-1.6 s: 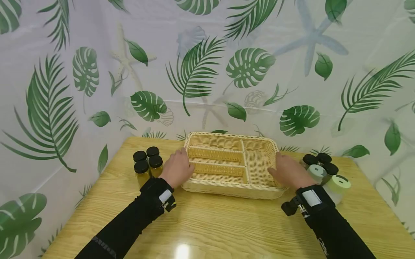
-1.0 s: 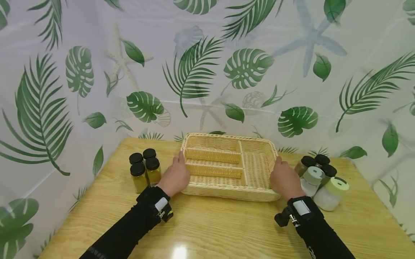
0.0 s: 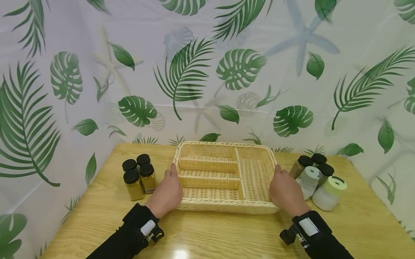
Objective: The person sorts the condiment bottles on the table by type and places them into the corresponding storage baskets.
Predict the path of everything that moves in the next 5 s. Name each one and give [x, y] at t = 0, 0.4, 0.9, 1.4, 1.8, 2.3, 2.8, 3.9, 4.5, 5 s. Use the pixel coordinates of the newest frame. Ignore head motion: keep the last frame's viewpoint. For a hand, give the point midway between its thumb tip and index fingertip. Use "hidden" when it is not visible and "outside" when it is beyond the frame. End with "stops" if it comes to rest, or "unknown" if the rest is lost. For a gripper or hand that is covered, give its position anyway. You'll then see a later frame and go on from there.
woven wicker divided basket: [225, 177] [226, 185] [227, 194] [227, 201] [227, 203] [228, 204] [232, 203] stops
white shaker with blue cap: [307, 181] [307, 181] [307, 181] [307, 181] [307, 181] [307, 181] [307, 181] [301, 186] [299, 184] [295, 172]
left hand: [186, 170] [185, 177] [183, 185] [182, 191] [181, 193] [185, 187] stops
right hand: [278, 168] [279, 175] [282, 185] [284, 193] [285, 195] [285, 194] [299, 175] [306, 168] [303, 168] [299, 157]

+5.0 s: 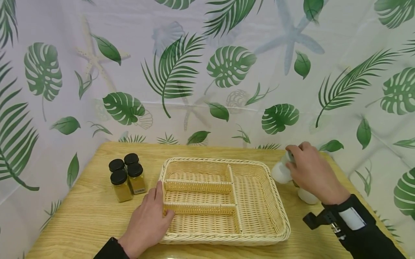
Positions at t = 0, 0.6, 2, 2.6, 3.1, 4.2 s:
white shaker with blue cap: [283, 168] [265, 172] [251, 181] stops
right hand: [286, 154] [267, 158] [252, 167] [285, 162] [311, 166] [313, 174]

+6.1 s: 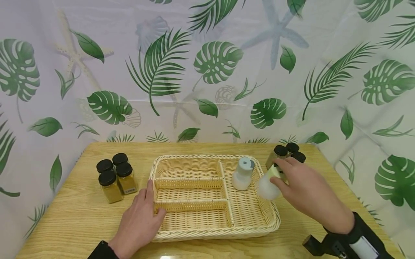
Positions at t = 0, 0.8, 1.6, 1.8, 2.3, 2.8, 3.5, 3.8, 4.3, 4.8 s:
white shaker with yellow-green cap: [270, 184] [254, 197] [252, 203] [253, 204] [245, 204] stops
brown spice jar with black lid: [276, 156] [276, 156] [276, 156] [276, 156] [276, 156] [276, 156] [272, 159] [272, 161] [269, 159] [263, 149]
right hand: [272, 167] [255, 181] [253, 185] [252, 184] [270, 162] [279, 150] [277, 148] [276, 149] [273, 149] [266, 140]

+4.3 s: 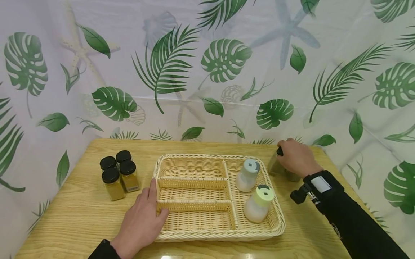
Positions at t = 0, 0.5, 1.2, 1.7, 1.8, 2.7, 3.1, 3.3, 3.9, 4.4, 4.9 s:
brown spice jar with black lid: [276, 161] [270, 152] [244, 144] [215, 149] [209, 152] [179, 166] [172, 167] stops
right hand: [279, 150] [272, 141] [249, 134] [222, 140] [216, 142] [186, 155] [180, 157] [179, 158] [178, 159] [183, 156] [218, 147]

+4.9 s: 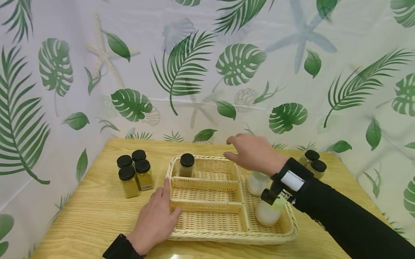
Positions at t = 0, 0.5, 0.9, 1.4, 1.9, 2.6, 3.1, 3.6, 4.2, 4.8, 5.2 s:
brown spice jar with black lid: [316, 169] [316, 169] [316, 169] [316, 169] [313, 173] [310, 174] [312, 174] [307, 163] [290, 150] [254, 145] [237, 148]
right hand: [231, 149] [267, 147] [289, 150] [301, 156] [312, 166] [312, 167] [313, 166] [307, 156] [288, 142] [255, 138] [239, 141]

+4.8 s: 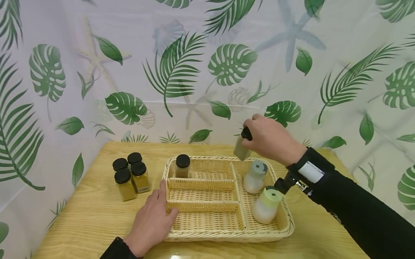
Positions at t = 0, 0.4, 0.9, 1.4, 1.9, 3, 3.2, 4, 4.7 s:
brown spice jar with black lid: [243, 145] [228, 148] [213, 160] [207, 169] [204, 171] [202, 171] [202, 171] [205, 168] [205, 168]
right hand: [249, 137] [233, 141] [218, 152] [213, 159] [210, 162] [207, 164] [207, 164] [233, 147] [281, 140]

